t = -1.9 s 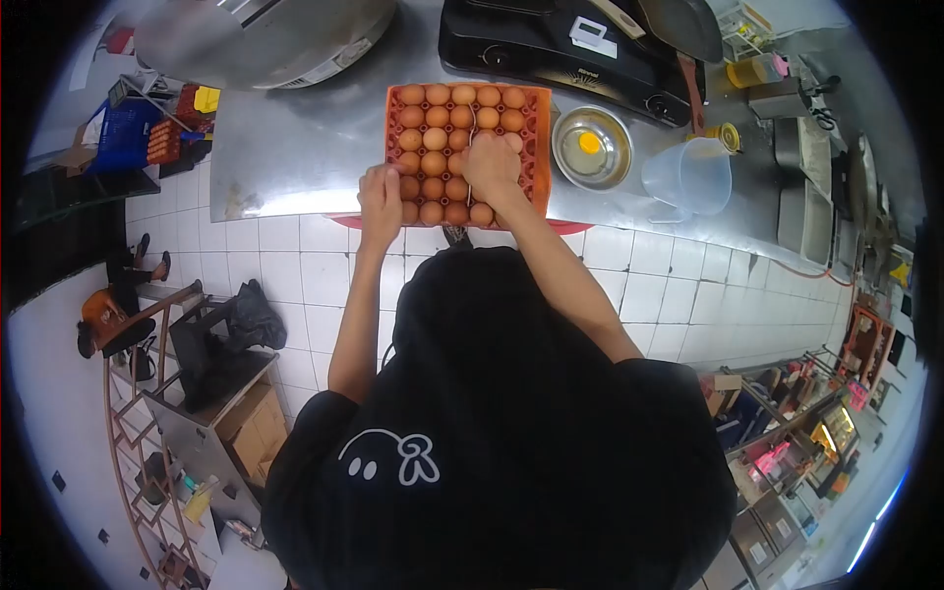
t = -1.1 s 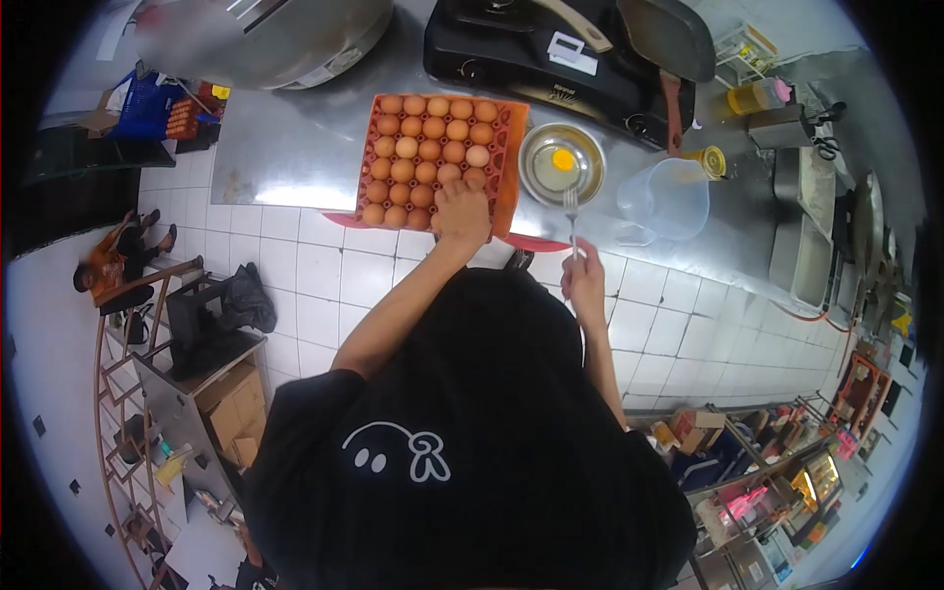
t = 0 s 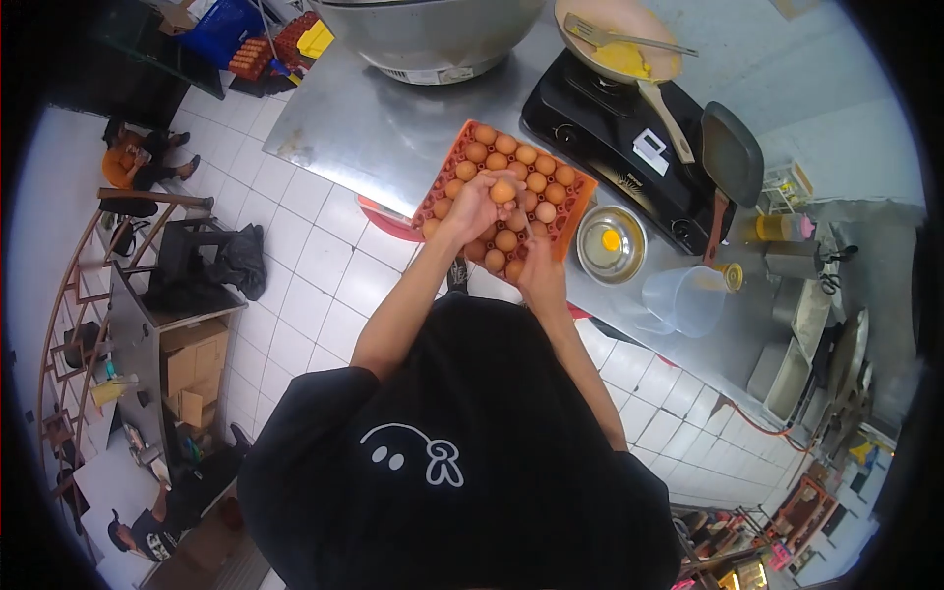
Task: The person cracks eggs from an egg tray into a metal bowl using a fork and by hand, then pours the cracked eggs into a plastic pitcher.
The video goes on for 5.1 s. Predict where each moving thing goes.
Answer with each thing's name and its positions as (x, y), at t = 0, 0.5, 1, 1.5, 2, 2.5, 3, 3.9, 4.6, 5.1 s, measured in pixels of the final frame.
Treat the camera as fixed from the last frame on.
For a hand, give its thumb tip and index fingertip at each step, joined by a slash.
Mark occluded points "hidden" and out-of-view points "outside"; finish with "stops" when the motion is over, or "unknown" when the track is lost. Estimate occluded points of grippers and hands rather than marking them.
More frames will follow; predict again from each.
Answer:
metal fork: (528, 224) (516, 213) (521, 193) (505, 201) stops
brown egg: (501, 192) (499, 186) (487, 177) (561, 226) (621, 251) (618, 245) (616, 241) (622, 240) (625, 246) (645, 264)
left hand: (493, 173)/(513, 171) (493, 169)/(512, 167) (488, 164)/(497, 171) (569, 212)/(559, 213) (632, 249)/(616, 238) (629, 239)/(615, 239) (623, 236)/(607, 225) (634, 241)/(608, 228) (618, 250)/(621, 233) (632, 262)/(652, 259)
right hand: (533, 240)/(535, 232) (521, 233)/(519, 232) (521, 207)/(519, 214) (588, 236)/(585, 225) (624, 260)/(628, 247) (624, 249)/(629, 236) (622, 251)/(628, 230) (619, 238)/(628, 236) (628, 262)/(637, 241) (638, 267)/(659, 252)

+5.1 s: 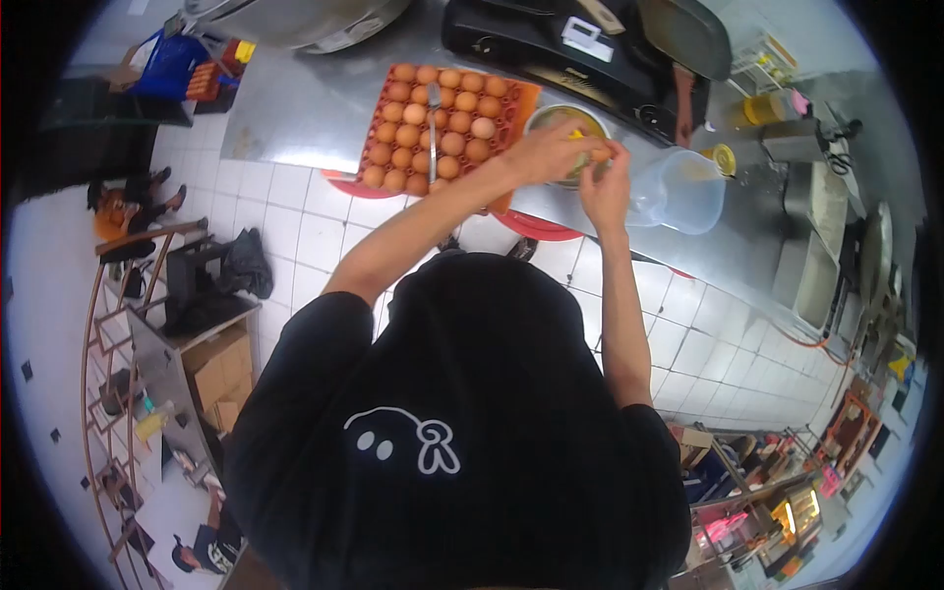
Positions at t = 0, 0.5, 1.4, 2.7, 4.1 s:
metal fork: (432, 131) (432, 131) (432, 131) (409, 122) (445, 122)
brown egg: (599, 153) (481, 177) (469, 171) stops
brown egg: (476, 149) (476, 149) (466, 126) (395, 109) (492, 138)
left hand: (579, 153)/(602, 144) (471, 187)/(478, 164) (465, 127)/(460, 101) (382, 91)/(400, 90) (486, 129)/(482, 128)
right hand: (592, 159)/(612, 137) (476, 179)/(490, 153) (495, 169)/(498, 161) (420, 136)/(424, 133) (501, 139)/(501, 120)

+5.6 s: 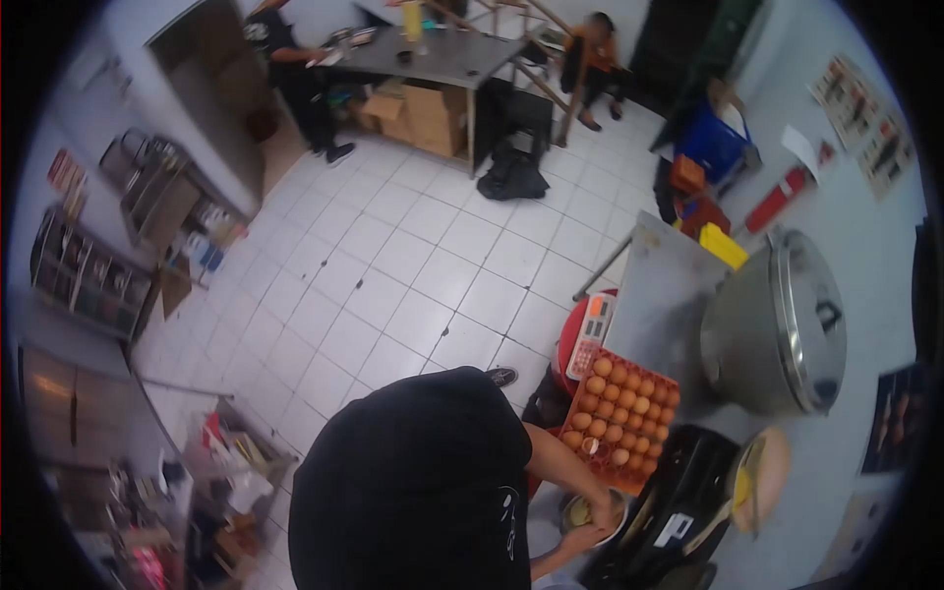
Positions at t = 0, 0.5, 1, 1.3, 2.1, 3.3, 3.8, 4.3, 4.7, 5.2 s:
brown egg: (606, 519) (612, 514) (607, 521) (592, 535) (595, 521) (604, 531) (594, 545) (579, 517) (604, 453) (604, 454)
left hand: (607, 523)/(610, 518) (609, 523)/(613, 515) (606, 528)/(612, 521) (590, 531)/(591, 534) (601, 530)/(606, 519) (611, 532)/(616, 528) (600, 542)/(614, 546) (571, 511)/(601, 522) (590, 446)/(612, 449) (642, 365)/(647, 362)
right hand: (609, 502)/(622, 503) (609, 474)/(620, 472) (607, 489)/(610, 486) (598, 524)/(595, 518) (605, 525)/(598, 526) (604, 540)/(611, 540) (597, 542)/(605, 551) (574, 512)/(588, 525) (606, 461)/(620, 465) (562, 460)/(579, 463)

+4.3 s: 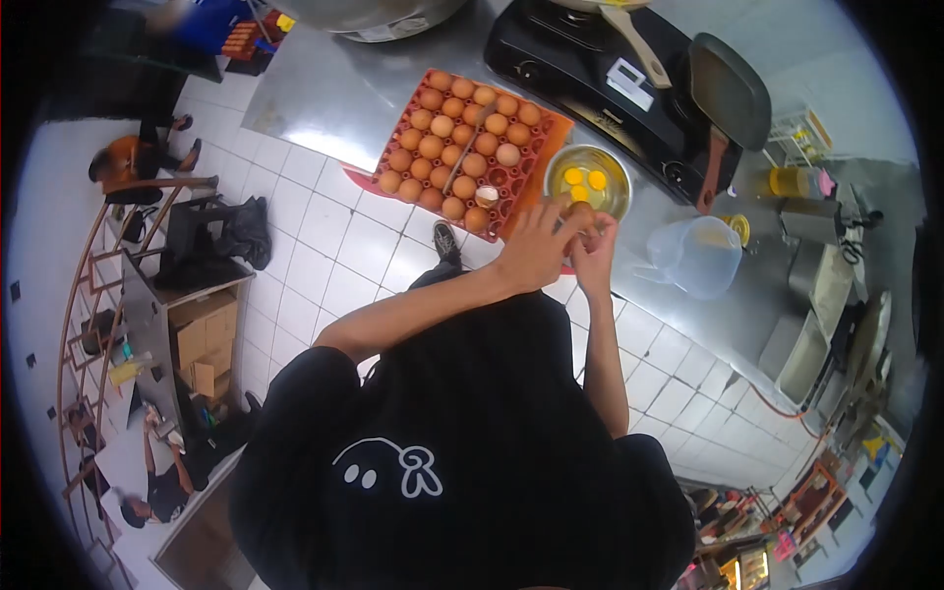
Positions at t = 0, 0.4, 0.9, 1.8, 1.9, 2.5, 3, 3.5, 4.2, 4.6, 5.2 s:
metal fork: (468, 146) (468, 146) hidden hidden hidden (466, 142) (601, 184) (608, 230) (469, 148) (460, 147) (472, 132)
brown egg: (581, 217) (499, 176) stops
pale brown egg: (507, 153) (507, 153) (507, 153) (507, 153) (507, 153) (507, 153) (507, 153) (518, 134) (454, 127) (443, 124) (449, 136)
left hand: (562, 245)/(584, 209) (480, 206)/(486, 177) (380, 139)/(379, 128) (391, 146)/(400, 134) (388, 148)/(400, 118) (374, 123)/(379, 105) (506, 145)/(497, 136) (515, 153)/(510, 131) (440, 106)/(462, 105) (433, 103)/(452, 106) (437, 123)/(440, 126)
right hand: (569, 228)/(592, 209) (504, 183)/(511, 165) (502, 231)/(510, 207) (508, 214)/(509, 191) (516, 213)/(519, 197) (461, 141)/(473, 150) (594, 197)/(579, 195) (603, 255)/(598, 243) (480, 175)/(480, 165) (470, 175)/(470, 167) (479, 148)/(490, 137)

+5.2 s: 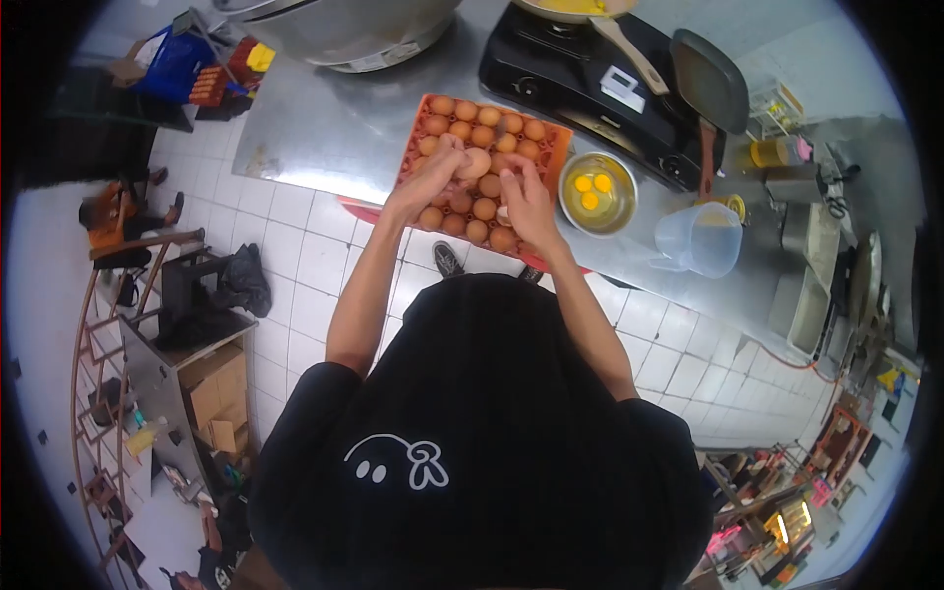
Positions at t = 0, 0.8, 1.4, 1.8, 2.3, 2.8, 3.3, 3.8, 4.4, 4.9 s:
round metal bowl: (597, 193) (597, 193) (597, 193) (597, 193) (597, 193) (610, 194) (753, 266) (758, 250) (752, 261) (712, 273)
pale brown egg: (474, 162) (605, 200) (616, 184) (572, 188) (524, 171) stops
left hand: (464, 151)/(463, 153) (621, 199)/(601, 196) (620, 196)/(622, 171) (587, 209)/(585, 175) (537, 150)/(526, 139) (529, 117)/(528, 116) (539, 150)/(538, 122) (590, 178)/(592, 161) (643, 286)/(653, 288) (536, 175)/(543, 172)
right hand: (505, 171)/(510, 159) (609, 205)/(617, 190) (633, 209)/(640, 187) (573, 202)/(589, 179) (599, 205)/(613, 201) (628, 223)/(625, 213) (761, 305)/(759, 293) (764, 285)/(787, 273) (756, 294)/(780, 287) (704, 309)/(689, 304)

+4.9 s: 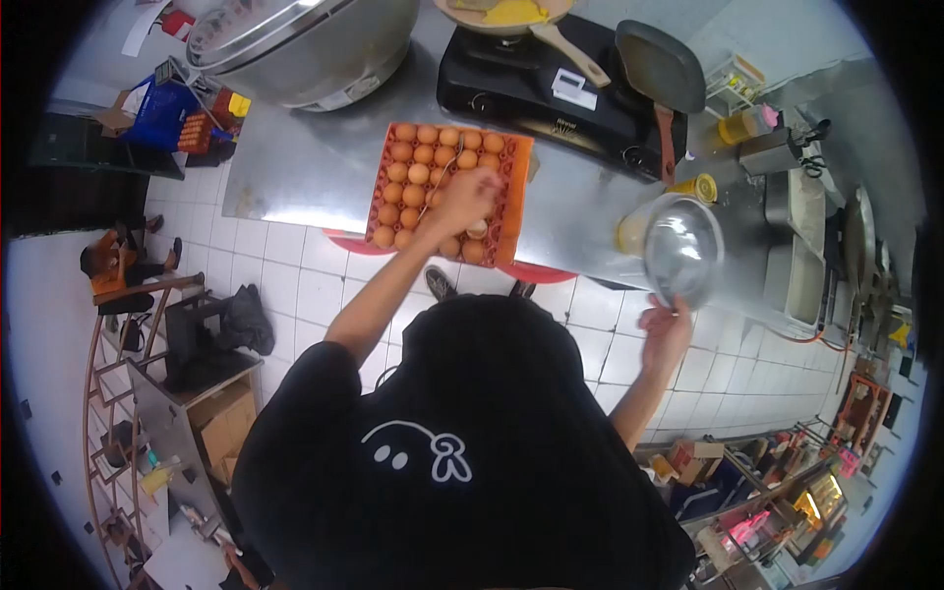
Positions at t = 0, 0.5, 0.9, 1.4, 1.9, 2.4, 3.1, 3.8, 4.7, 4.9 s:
round metal bowl: (681, 252) (564, 208) stops
brown egg: (493, 143) (495, 145) (432, 144) (314, 255) (408, 176) (424, 172) (426, 191) (575, 212) stops
left hand: (493, 185)/(500, 180) (497, 162)/(494, 133) (443, 152)/(444, 138) (299, 248)/(315, 231) (390, 163)/(413, 157) (407, 157)/(430, 151) (416, 183)/(415, 182) (582, 205)/(567, 200) (575, 210)/(565, 199) (576, 221)/(569, 202)
right hand: (679, 290)/(665, 288) (581, 230)/(569, 239) (545, 248)/(540, 250) (429, 175)/(443, 182) (447, 209)/(447, 202) (456, 206)/(455, 200) (459, 190)/(462, 187) (572, 215)/(578, 202) stops

